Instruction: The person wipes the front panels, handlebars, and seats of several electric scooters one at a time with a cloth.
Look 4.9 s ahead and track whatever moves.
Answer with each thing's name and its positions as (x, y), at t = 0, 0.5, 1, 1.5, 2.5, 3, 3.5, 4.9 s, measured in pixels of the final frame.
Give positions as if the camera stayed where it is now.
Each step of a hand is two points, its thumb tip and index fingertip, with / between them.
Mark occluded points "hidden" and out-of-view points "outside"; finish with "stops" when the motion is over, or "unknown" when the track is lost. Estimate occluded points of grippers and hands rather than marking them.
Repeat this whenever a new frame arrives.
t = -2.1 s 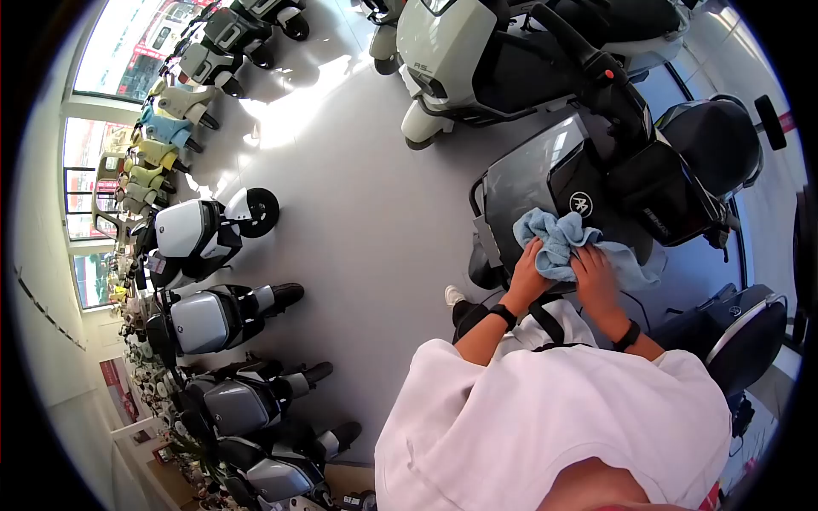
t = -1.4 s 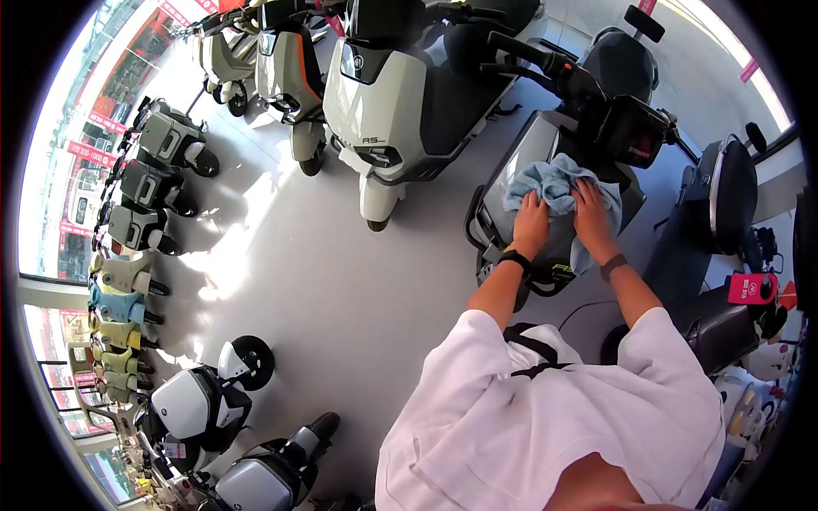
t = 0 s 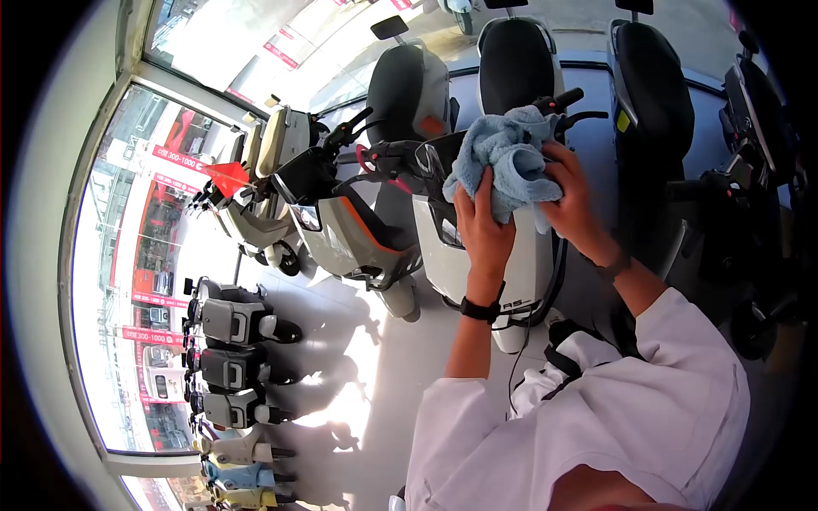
light blue cloth: (507, 160) (458, 150) (476, 224) (500, 215) (470, 156) (511, 238) (512, 245) (516, 239)
left hand: (505, 204)/(490, 168) (471, 187)/(450, 158) (491, 253)/(471, 228) (504, 246)/(488, 225) (480, 186)/(468, 157) (500, 284)/(492, 260) (506, 280)/(497, 263) (502, 267)/(494, 253)
right hand: (536, 186)/(540, 167) (485, 183)/(477, 151) (501, 236)/(489, 222) (521, 235)/(511, 215) (496, 186)/(489, 161) (519, 272)/(503, 259) (526, 273)/(512, 261) (528, 261)/(517, 241)

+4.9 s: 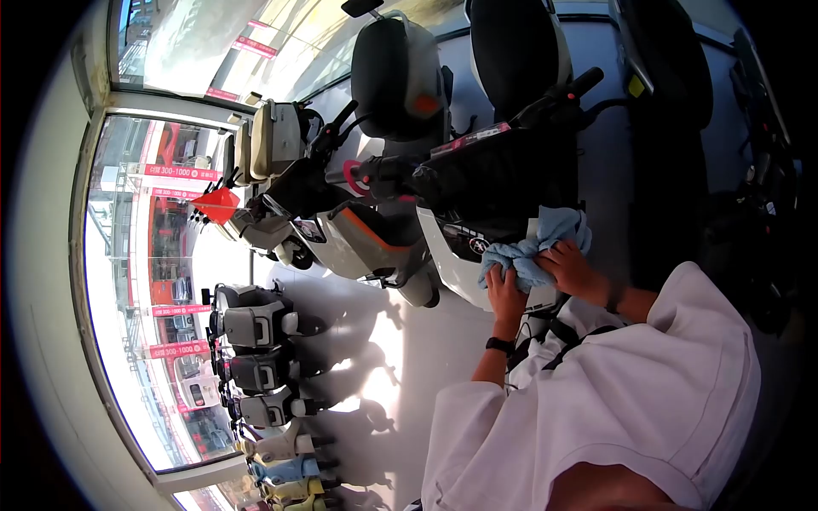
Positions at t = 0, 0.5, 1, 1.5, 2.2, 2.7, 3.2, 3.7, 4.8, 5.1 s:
light blue cloth: (534, 249) (513, 244) (517, 287) (420, 314) (272, 202) (321, 212) (312, 223) (307, 223) (350, 196) (350, 200)
left hand: (520, 278)/(511, 265) (510, 265)/(500, 247) (505, 307)/(505, 291) (424, 321)/(418, 306) (282, 211)/(264, 200) (332, 234)/(322, 220) (313, 237)/(309, 227) (300, 204)/(303, 192) (337, 214)/(328, 203) (341, 216)/(333, 203)
right hand: (549, 272)/(536, 255) (537, 268)/(525, 249) (532, 302)/(525, 293) (427, 320)/(423, 310) (293, 206)/(281, 194) (329, 219)/(319, 205) (322, 238)/(313, 224) (298, 220)/(296, 208) (372, 191)/(374, 186) (364, 207)/(367, 197)

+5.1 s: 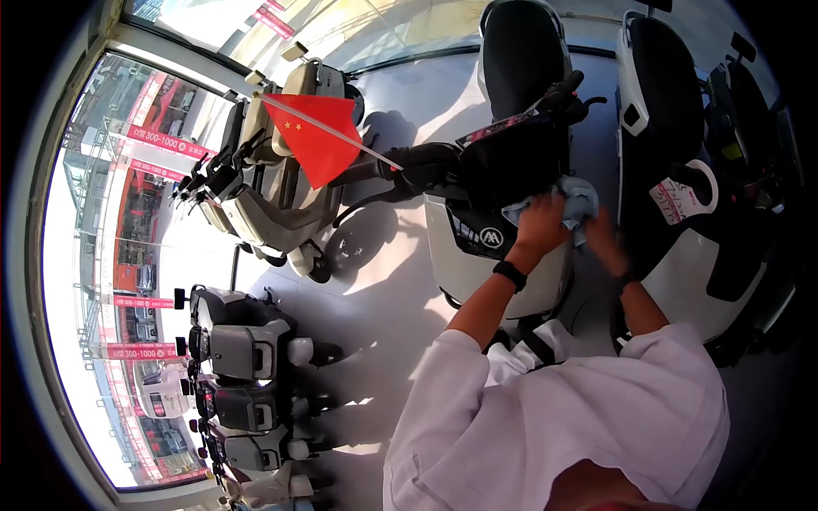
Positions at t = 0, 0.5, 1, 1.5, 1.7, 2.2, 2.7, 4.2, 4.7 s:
light blue cloth: (573, 204) (510, 239) (476, 277) (477, 272) (480, 302) (435, 288) (291, 248) (215, 185) (221, 174)
left hand: (565, 226)/(557, 202) (508, 266)/(506, 245) (471, 286)/(466, 268) (473, 274)/(467, 258) (471, 308)/(473, 290) (427, 298)/(429, 280) (291, 256)/(284, 243) (225, 190)/(216, 184) (221, 178)/(213, 168)
right hand: (585, 218)/(585, 205) (537, 255)/(539, 232) (493, 289)/(495, 274) (494, 279)/(499, 263) (495, 311)/(499, 297) (445, 296)/(452, 281) (299, 252)/(299, 238) (221, 185)/(209, 173) (228, 179)/(223, 165)

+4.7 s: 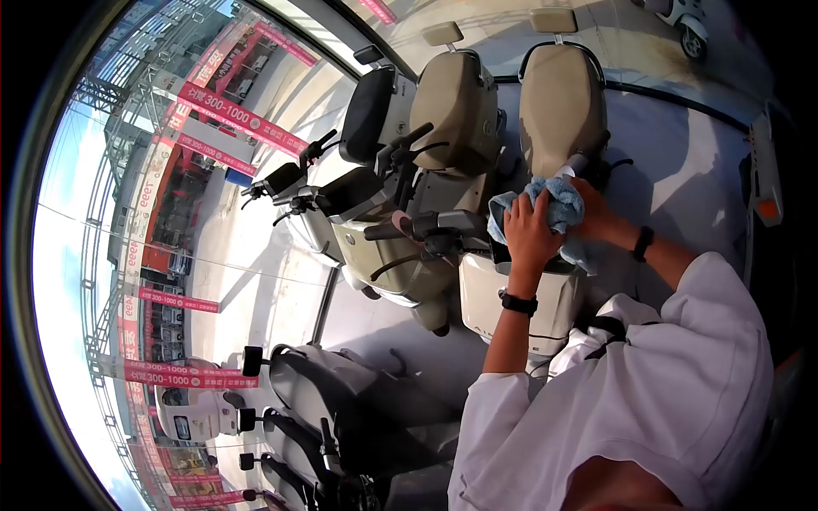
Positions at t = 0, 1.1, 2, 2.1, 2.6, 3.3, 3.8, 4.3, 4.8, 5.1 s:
light blue cloth: (547, 208) (661, 145) (576, 52) (572, 72) (562, 75) (551, 62) (541, 114) (559, 134) (571, 83) (561, 111)
left hand: (557, 221)/(542, 186) (665, 152)/(655, 133) (590, 65)/(573, 55) (586, 86)/(569, 79) (578, 82)/(561, 82) (559, 68)/(546, 65) (542, 121)/(531, 124) (569, 140)/(563, 145) (582, 91)/(571, 87) (570, 122)/(560, 121)
right hand: (558, 226)/(554, 186) (669, 156)/(660, 144) (594, 55)/(577, 41) (591, 72)/(573, 57) (569, 67)/(556, 65) (556, 59)/(540, 51) (542, 113)/(523, 111) (564, 128)/(545, 134) (584, 77)/(566, 75) (573, 107)/(553, 106)

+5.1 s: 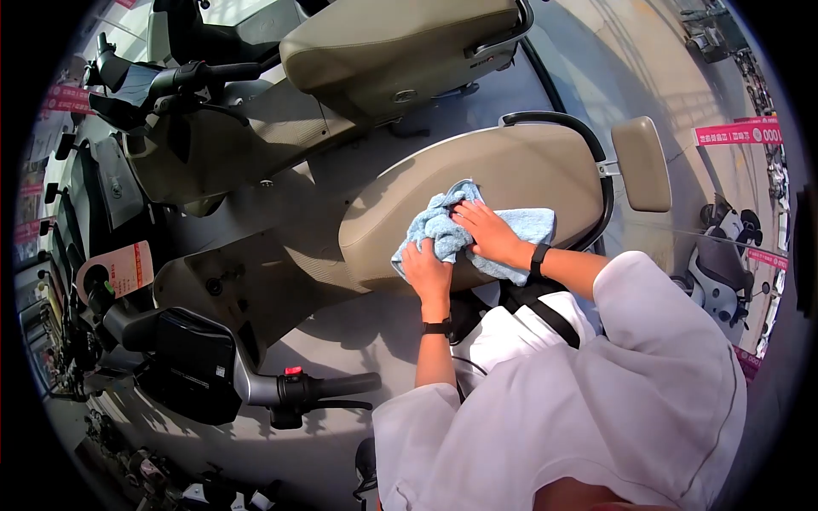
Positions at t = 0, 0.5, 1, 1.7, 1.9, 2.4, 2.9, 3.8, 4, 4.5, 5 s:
light blue cloth: (454, 230) (545, 229) (661, 181) (647, 150) (648, 172) (594, 221) (431, 268) (549, 236) (517, 238) (504, 259) (665, 186)
left hand: (440, 254)/(431, 240) (535, 245)/(525, 229) (651, 204)/(646, 172) (648, 158)/(635, 126) (646, 206)/(642, 181) (585, 243)/(584, 226) (416, 290)/(416, 284) (532, 243)/(530, 238) (495, 256)/(495, 246) (499, 275)/(490, 263) (658, 205)/(649, 172)
right hand: (474, 244)/(456, 215) (576, 243)/(567, 226) (675, 204)/(678, 179) (658, 157)/(652, 141) (661, 206)/(666, 180) (607, 240)/(605, 211) (452, 275)/(432, 264) (554, 251)/(545, 231) (523, 259)/(520, 228) (527, 271)/(520, 267) (673, 221)/(680, 192)

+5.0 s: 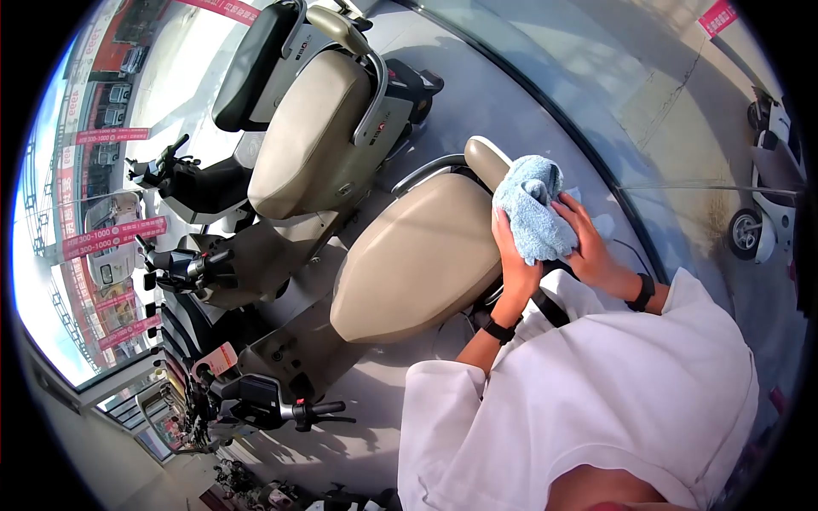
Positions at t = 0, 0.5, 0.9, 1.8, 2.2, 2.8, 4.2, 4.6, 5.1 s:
light blue cloth: (537, 208) (465, 137) (514, 193) (437, 329) (347, 426) (268, 434) (262, 423) (273, 400) (284, 402)
left hand: (538, 234)/(501, 205) (473, 156)/(446, 135) (519, 216)/(496, 191) (451, 346)/(433, 333) (360, 433)/(330, 438) (282, 435)/(266, 439) (266, 426)/(253, 428) (274, 398)/(266, 392) (281, 402)/(281, 398)
right hand: (566, 247)/(554, 212) (492, 148)/(476, 129) (548, 221)/(536, 180) (467, 342)/(449, 326) (378, 417)/(350, 418) (287, 433)/(269, 433) (278, 428)/(270, 429) (286, 413)/(278, 412) (294, 416)/(291, 414)

